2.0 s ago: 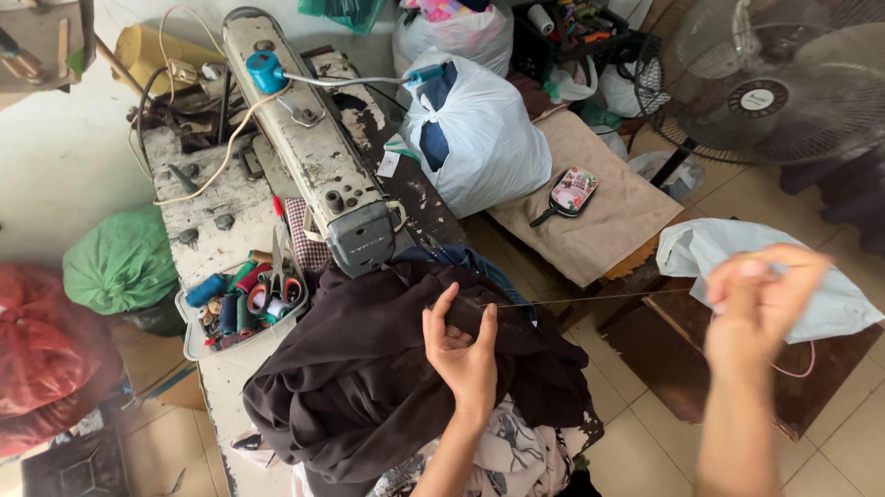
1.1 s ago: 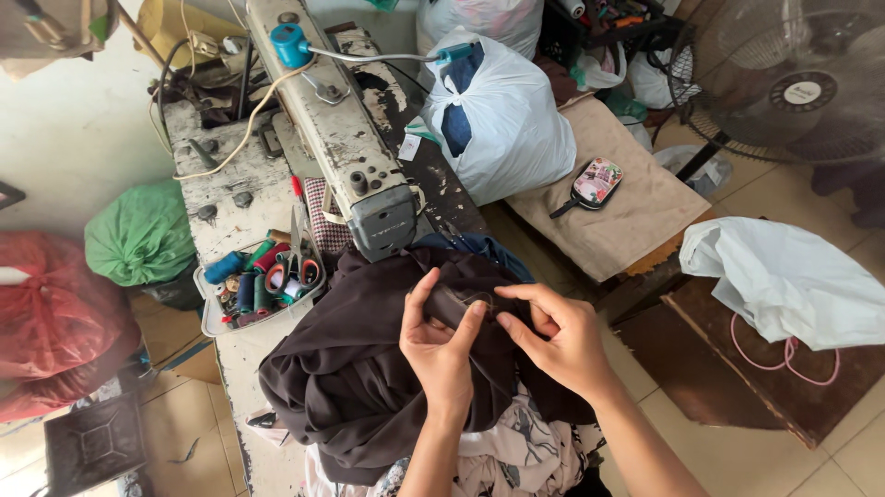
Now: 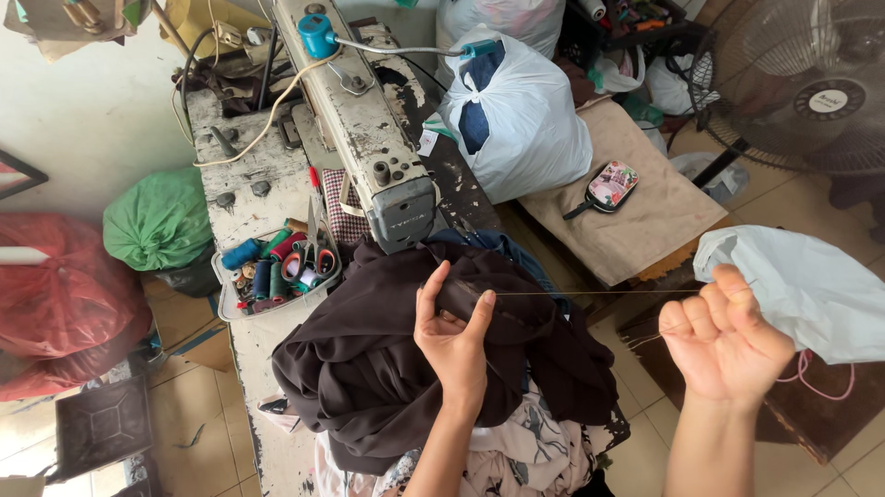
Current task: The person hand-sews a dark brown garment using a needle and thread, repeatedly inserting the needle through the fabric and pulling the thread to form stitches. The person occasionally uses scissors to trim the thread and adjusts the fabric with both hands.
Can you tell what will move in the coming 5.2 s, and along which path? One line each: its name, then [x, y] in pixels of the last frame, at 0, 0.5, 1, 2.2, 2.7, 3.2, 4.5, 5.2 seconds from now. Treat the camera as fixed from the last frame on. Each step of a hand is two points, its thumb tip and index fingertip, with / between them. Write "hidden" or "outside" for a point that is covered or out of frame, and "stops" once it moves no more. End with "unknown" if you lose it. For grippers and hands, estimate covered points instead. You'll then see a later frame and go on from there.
sewing needle with thread: [719, 283] [741, 279] [722, 271] [501, 310] [498, 308] [499, 311] [512, 292] [539, 321]
left hand: [492, 295]/[450, 263] [482, 296]/[446, 260] [479, 296]/[449, 261] [488, 301]/[467, 271] [488, 301]/[467, 271] [488, 302]/[467, 273] [511, 309]/[480, 279] [503, 308]/[465, 272]
right hand: [747, 305]/[736, 306] [772, 292]/[767, 304] [726, 284]/[726, 287] [503, 321]/[506, 315] [500, 318]/[506, 313] [498, 325]/[514, 314] [513, 309]/[527, 289] [547, 328]/[540, 286]

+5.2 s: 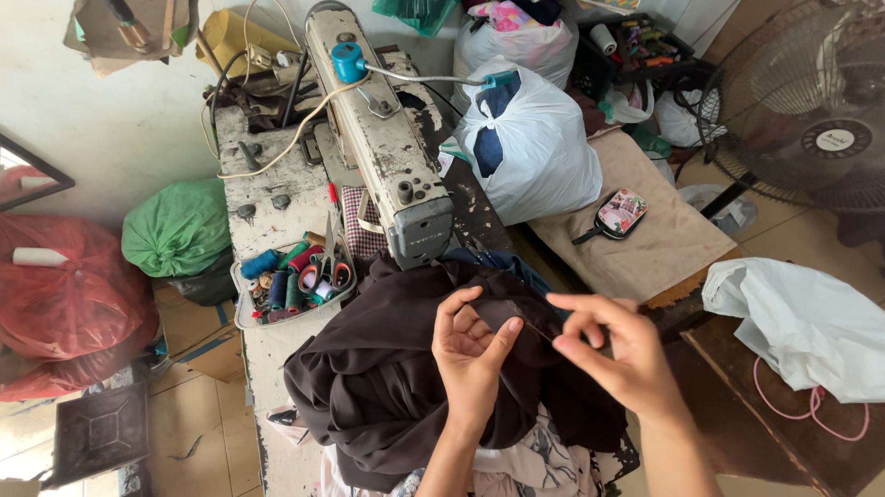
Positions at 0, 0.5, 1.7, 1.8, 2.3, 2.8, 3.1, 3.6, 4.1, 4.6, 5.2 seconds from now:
sewing needle with thread: [552, 337] [543, 313] [580, 318] [587, 313] [785, 326] [862, 356] [747, 313] [530, 324] [603, 331] [653, 321] [664, 318]
left hand: [516, 323]/[480, 286] [512, 324]/[477, 287] [517, 322]/[494, 310] [514, 318]/[493, 307] [506, 314]/[486, 301] [486, 310]/[466, 296] [496, 313]/[474, 298] [493, 315]/[472, 298] [494, 313]/[471, 295] [497, 313]/[474, 294] [481, 310]/[469, 293]
right hand: [559, 344]/[553, 303] [544, 323]/[551, 269] [589, 306]/[587, 299] [596, 307]/[602, 302] [799, 314]/[787, 324] [882, 360]/[846, 362] [745, 319]/[750, 325] [533, 330]/[535, 323] [620, 343]/[613, 337] [681, 347]/[674, 343] [689, 343]/[682, 338]

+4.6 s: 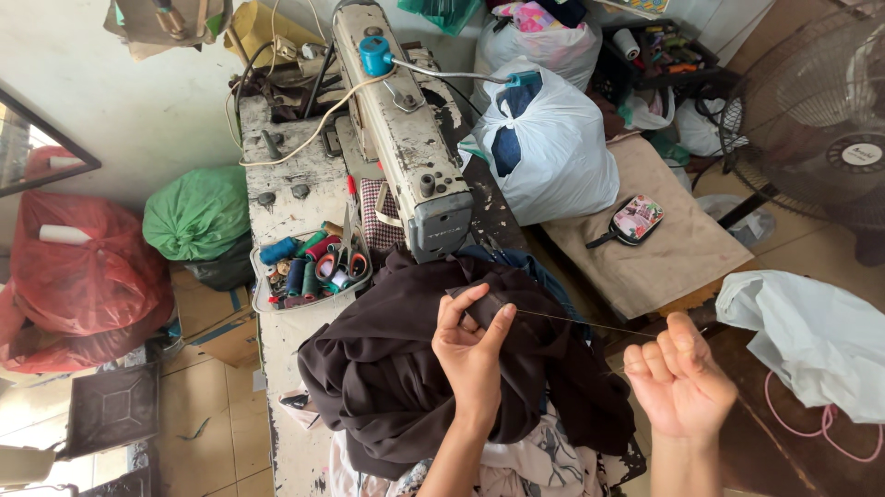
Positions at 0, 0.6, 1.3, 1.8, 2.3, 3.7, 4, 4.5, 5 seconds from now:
sewing needle with thread: [668, 329] [678, 326] [701, 319] [642, 263] [604, 282] [524, 316] [528, 312] [529, 312] [534, 321]
left hand: [512, 311]/[490, 291] [496, 306]/[485, 289] [495, 306]/[482, 288] [498, 313]/[483, 289] [500, 313]/[485, 288] [515, 320]/[497, 292] [516, 323]/[499, 294] [522, 320]/[506, 293] [531, 320]/[513, 293]
right hand: [695, 356]/[688, 352] [704, 353]/[696, 348] [730, 345]/[718, 339] [652, 263]/[648, 266] [613, 286]/[601, 262] [532, 316]/[538, 312] [528, 315]/[542, 301] [535, 323]/[540, 304] [538, 343]/[544, 341]

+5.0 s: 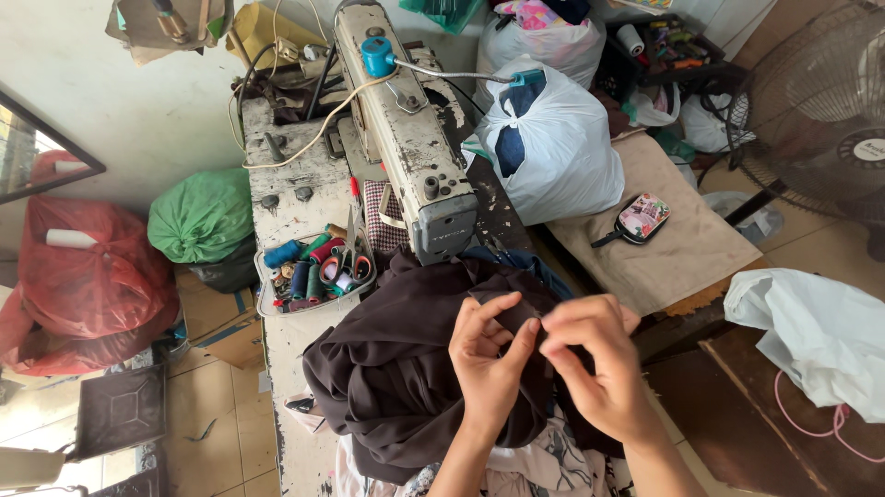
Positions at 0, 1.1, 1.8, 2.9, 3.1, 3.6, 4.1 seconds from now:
sewing needle with thread: [541, 324] [595, 309] [646, 324] [736, 329] [837, 399] [865, 308] [760, 291]
left hand: [537, 322]/[518, 296] [524, 319]/[503, 292] [521, 314]/[491, 304] [521, 315]/[494, 300] [513, 311]/[486, 299] [482, 299]/[455, 288] [487, 302]/[460, 291]
right hand: [545, 347]/[551, 345] [597, 323]/[595, 316] [654, 327]/[665, 311] [734, 335]/[739, 337] [870, 440]/[859, 426] [862, 326]/[860, 328] [762, 300]/[758, 300]

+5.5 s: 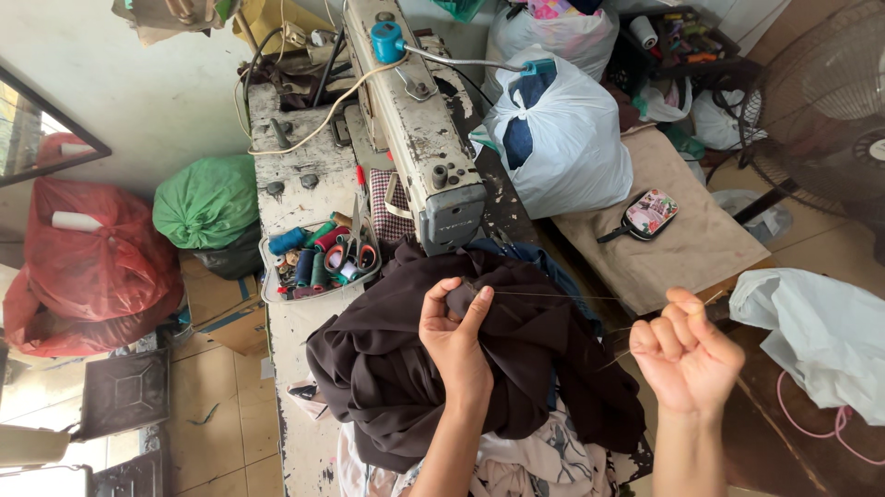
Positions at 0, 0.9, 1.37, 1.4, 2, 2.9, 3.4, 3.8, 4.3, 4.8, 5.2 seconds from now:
sewing needle with thread: [675, 300] [705, 294] [633, 284] [632, 283] [516, 319] [502, 310] [509, 309] [518, 314] [523, 308] [540, 319] [563, 280]
left hand: [485, 292]/[460, 282] [479, 291]/[460, 269] [479, 293]/[464, 268] [479, 294]/[465, 267] [490, 299]/[467, 269] [490, 299]/[470, 271] [499, 302]/[482, 270] [511, 308]/[493, 273] [519, 310]/[492, 273] [506, 301]/[501, 282] [498, 301]/[498, 284]
right hand: [703, 315]/[695, 310] [736, 304]/[728, 312] [637, 287]/[640, 277] [631, 289]/[636, 276] [524, 329]/[528, 325] [504, 321]/[510, 317] [507, 317]/[523, 318] [507, 320]/[529, 305] [527, 315]/[532, 314] [546, 327]/[540, 286] [564, 289]/[565, 262]

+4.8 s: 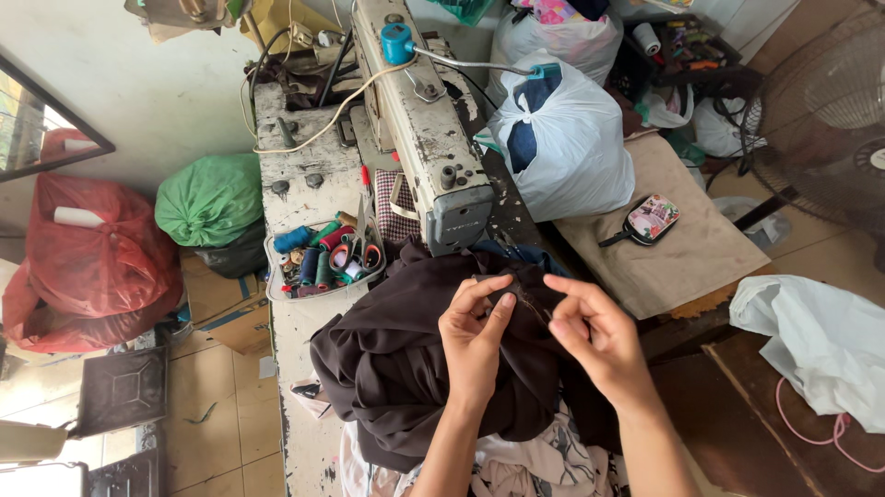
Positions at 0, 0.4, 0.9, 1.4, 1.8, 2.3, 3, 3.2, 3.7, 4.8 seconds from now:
sewing needle with thread: [549, 319] [572, 281] [625, 307] [767, 311] [752, 306] [708, 295] [539, 327] [577, 332] [622, 324] [619, 267]
left hand: [516, 301]/[511, 282] [508, 300]/[508, 284] [512, 298]/[479, 282] [494, 292]/[466, 284] [494, 295]/[465, 283] [487, 293]/[458, 282] [488, 293]/[461, 281] [490, 292]/[460, 281] [489, 292]/[465, 279] [489, 299]/[468, 269]
right hand: [555, 327]/[550, 287] [573, 290]/[574, 263] [652, 304]/[645, 296] [771, 305]/[757, 317] [758, 306]/[753, 314] [715, 295]/[717, 299] [542, 332]/[544, 334] [590, 341]/[585, 337] [661, 338]/[647, 338] [630, 270]/[625, 270]

